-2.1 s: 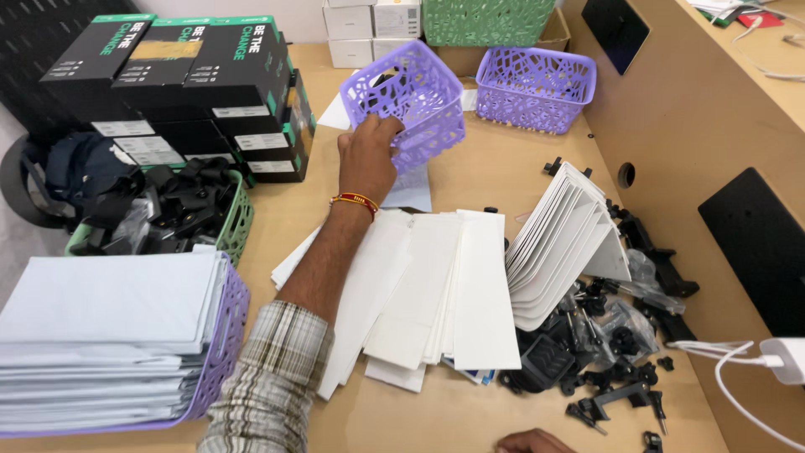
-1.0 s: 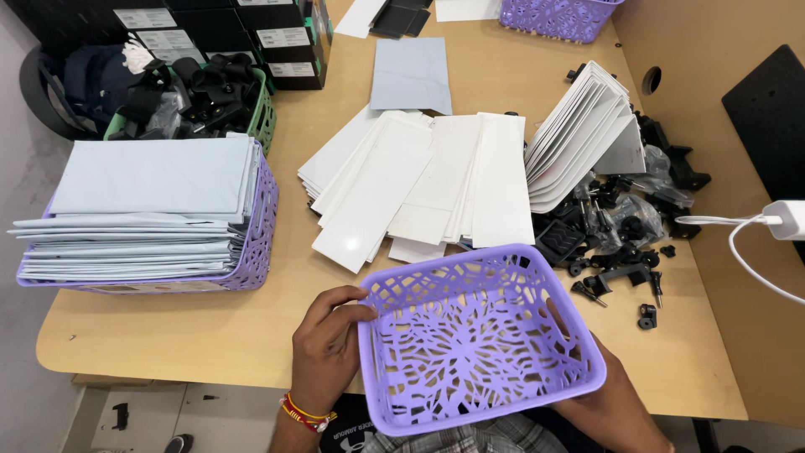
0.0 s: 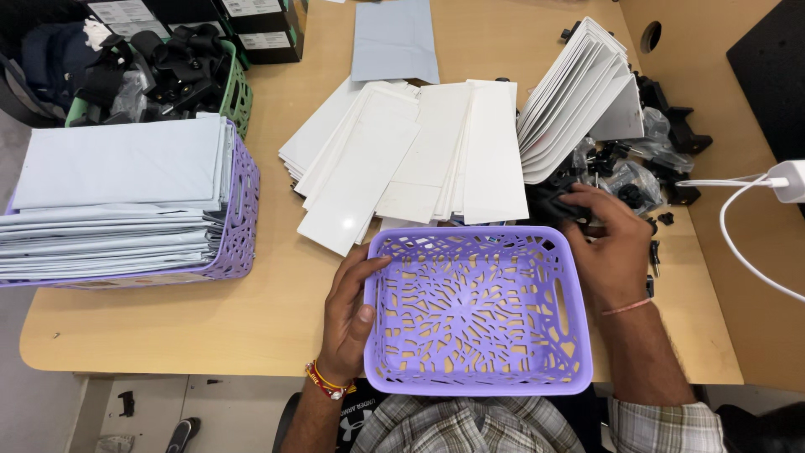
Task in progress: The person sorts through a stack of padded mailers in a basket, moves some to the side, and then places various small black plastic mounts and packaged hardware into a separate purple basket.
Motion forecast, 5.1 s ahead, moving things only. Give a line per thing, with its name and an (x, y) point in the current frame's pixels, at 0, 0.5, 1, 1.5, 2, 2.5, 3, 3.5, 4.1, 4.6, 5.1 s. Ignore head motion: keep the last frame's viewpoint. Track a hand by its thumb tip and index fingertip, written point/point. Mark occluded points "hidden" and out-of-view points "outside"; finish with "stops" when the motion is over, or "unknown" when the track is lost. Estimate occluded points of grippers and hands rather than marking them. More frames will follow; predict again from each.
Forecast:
black head strap mount: (560, 204) (600, 218) (497, 273) (498, 276) (508, 280) stops
small clear bag with black mount: (592, 187) (592, 187) (592, 187) (592, 187) (582, 177) (627, 184) (470, 250) stops
stack of folded white cards: (574, 98) (574, 98) (574, 98) (574, 98) (574, 98) (574, 98) (574, 98) (570, 87) (559, 96) (554, 94) (547, 86)
pile of flat white mailers: (413, 154) (413, 154) (413, 154) (413, 154) (413, 154) (413, 154) (413, 154) (405, 132) (389, 139) (380, 139) (372, 140)
left hand: (369, 307)/(385, 260) (373, 304)/(387, 259) (380, 303)/(390, 259) (380, 298)/(389, 259) (380, 298)/(393, 259) (381, 294)/(392, 255) (439, 186)/(456, 175) (513, 208)/(509, 180) (478, 218)/(503, 161) (488, 196)/(486, 157) (446, 145)/(451, 103)
right hand: (563, 221)/(569, 195) (633, 213)/(641, 205) (524, 297)/(511, 273) (529, 288)/(518, 263) (553, 193)/(587, 146) (612, 199)/(614, 174) (526, 234)/(524, 206) (524, 123)/(582, 91) (539, 127)/(565, 96) (544, 123)/(576, 91) (553, 100)/(568, 60)

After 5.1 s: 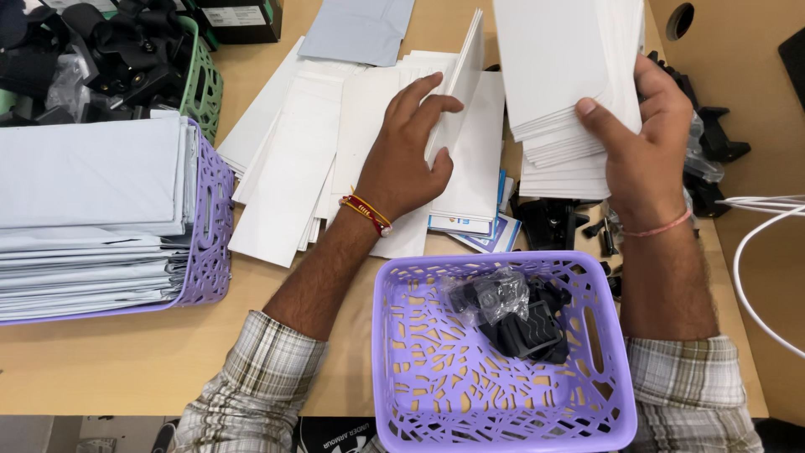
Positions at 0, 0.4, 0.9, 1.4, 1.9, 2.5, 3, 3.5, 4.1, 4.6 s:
stack of folded white cards: (572, 88) (444, 109) (451, 117) (441, 134) (437, 123) stops
pile of flat white mailers: (358, 148) (324, 162) stops
black phone clamp: hidden (574, 177) (574, 177) (574, 177) (563, 182) (571, 232) (525, 279) (510, 281) stops
black phone clamp: (548, 224) (548, 224) (548, 224) (548, 224) (548, 224) (548, 224) (548, 224) (548, 224) (566, 167) (521, 261)
left hand: (447, 153)/(456, 104) (469, 141)/(447, 72) (439, 136)/(437, 94) (419, 161)/(383, 108) (492, 228)/(473, 190) (468, 232)/(480, 203) (471, 233)/(479, 196) (471, 237)/(470, 195) (481, 228)/(476, 192) (484, 218)/(480, 185)
right hand: (581, 107)/(601, 57) (456, 206)/(454, 122) (569, 138)/(571, 114) (559, 197)/(557, 144) (552, 191)/(555, 165) (567, 198)/(574, 190) (529, 269)/(524, 249) (574, 176)/(576, 166) (584, 157)/(595, 148) (533, 239)/(539, 218)

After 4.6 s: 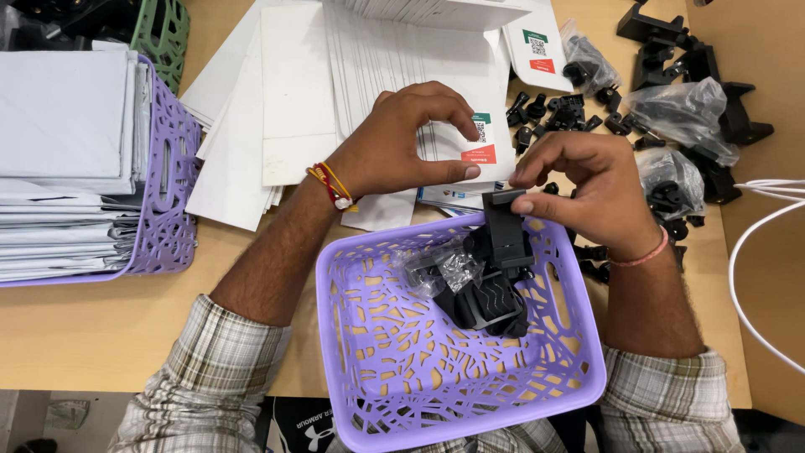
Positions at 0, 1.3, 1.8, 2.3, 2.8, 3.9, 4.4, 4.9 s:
black phone clamp: (507, 229) (515, 270) stops
small black tripod adapter: hidden (512, 157) (465, 221) (406, 253) stops
small black tripod adapter: hidden hidden (552, 120) (546, 133) (507, 146) (413, 365) stops
black phone clamp: hidden hidden hidden hidden hidden (593, 206) (596, 124) (488, 168)
left hand: (470, 181)/(468, 143) (491, 184)/(504, 131) (456, 235)/(459, 203) (488, 175)/(480, 155) (491, 181)/(510, 126) (449, 234)/(489, 213) (480, 218)/(499, 176) (481, 183)/(494, 159)
right hand: (521, 206)/(530, 182) (520, 161)/(524, 147) (539, 138)/(548, 103) (544, 149)/(547, 114) (518, 163)/(529, 121) (591, 227)/(555, 198) (610, 130)/(606, 129) (535, 150)/(513, 155)

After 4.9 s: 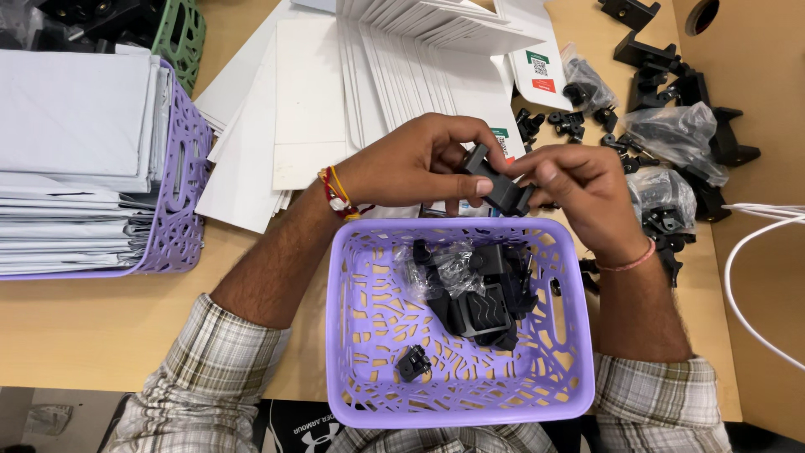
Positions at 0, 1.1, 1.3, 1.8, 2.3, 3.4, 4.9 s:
black phone clamp: (497, 180) (424, 321) stops
small black tripod adapter: hidden (573, 166) (565, 151) (493, 182) hidden (436, 278) (436, 278)
black thumb screw: hidden (560, 208) (560, 208) (560, 208) (560, 208) (559, 217) (528, 215)
left hand: (490, 194)/(502, 172) (474, 199)/(480, 166) (480, 203)/(486, 165) (484, 199)/(500, 169) (467, 256)/(471, 226) (487, 229)/(484, 197) (459, 244)/(476, 211)
right hand: (541, 166)/(519, 171) (556, 177)/(561, 148) (555, 170)/(560, 135) (520, 197)/(508, 174) (549, 190)/(557, 170) (539, 252)/(531, 226) (537, 234)/(535, 200)

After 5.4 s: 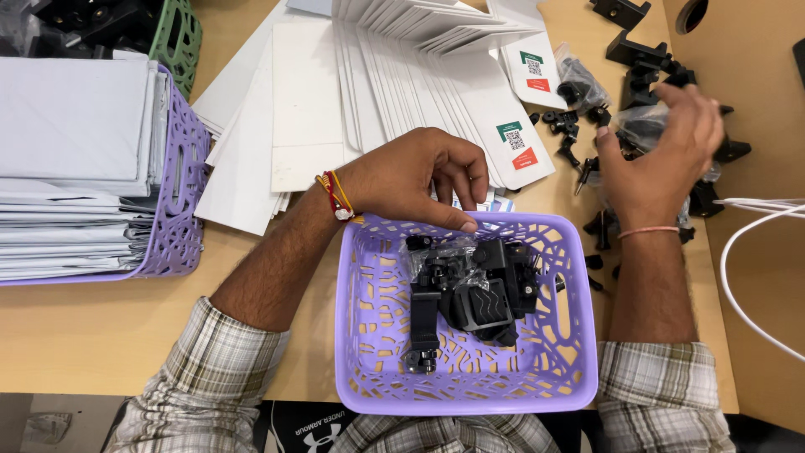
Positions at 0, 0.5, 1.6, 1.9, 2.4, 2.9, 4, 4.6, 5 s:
clear bag of phone clamps: (644, 128) (617, 132) (484, 169) (488, 193) (398, 317) stops
black phone clamp: hidden hidden (561, 142) (561, 142) (550, 148) (583, 132) (445, 272) (386, 270) (386, 270)
black phone clamp: hidden hidden hidden hidden hidden hidden hidden (571, 166) (556, 149)
left hand: (469, 232)/(472, 204) (470, 231)/(477, 200) (481, 153)/(484, 148) (445, 123)/(467, 160) (476, 212)/(449, 226) (482, 200)/(471, 190) (475, 226)/(448, 237) (479, 208)/(470, 202) (489, 205)/(492, 155)
right hand: (606, 137)/(662, 97) (592, 157)/(644, 135) (547, 173)/(522, 168) (571, 125)/(571, 124) (570, 162)/(557, 130) (586, 123)/(596, 118) (593, 131)/(576, 128) (548, 167)/(556, 152) (596, 158)/(588, 144)

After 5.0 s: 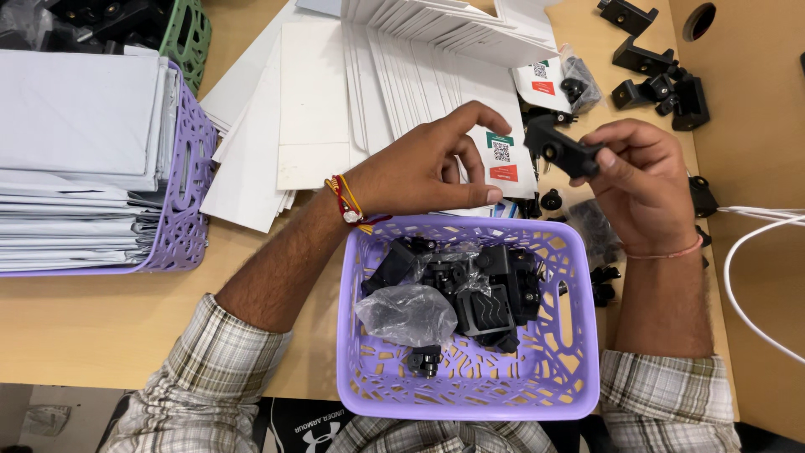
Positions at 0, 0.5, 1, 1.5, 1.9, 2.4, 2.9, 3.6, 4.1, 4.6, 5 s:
black phone clamp: (562, 147) (522, 212) (442, 281) stops
clear bag of phone clamps: (594, 229) (594, 229) (594, 229) (598, 225) (592, 175) (616, 151) (606, 143) (534, 240) (492, 302) (472, 346) (472, 346)
left hand: (495, 202)/(498, 153) (496, 200)/(497, 186) (486, 235)/(488, 252) (487, 246)/(482, 249) (486, 241)/(481, 235) (485, 233)/(487, 210) (483, 221)/(490, 187) (505, 229)/(511, 177) (496, 266)/(482, 268) (501, 269)/(513, 242) (500, 265)/(512, 237)
right hand: (601, 157)/(593, 143) (611, 139)/(598, 142) (601, 123)/(600, 127) (574, 235)/(562, 189) (602, 141)/(615, 117) (650, 115)/(662, 116) (636, 112)/(628, 101) (566, 204)/(557, 192) (615, 162)/(589, 168) (555, 194)/(563, 164) (588, 325)/(644, 222)

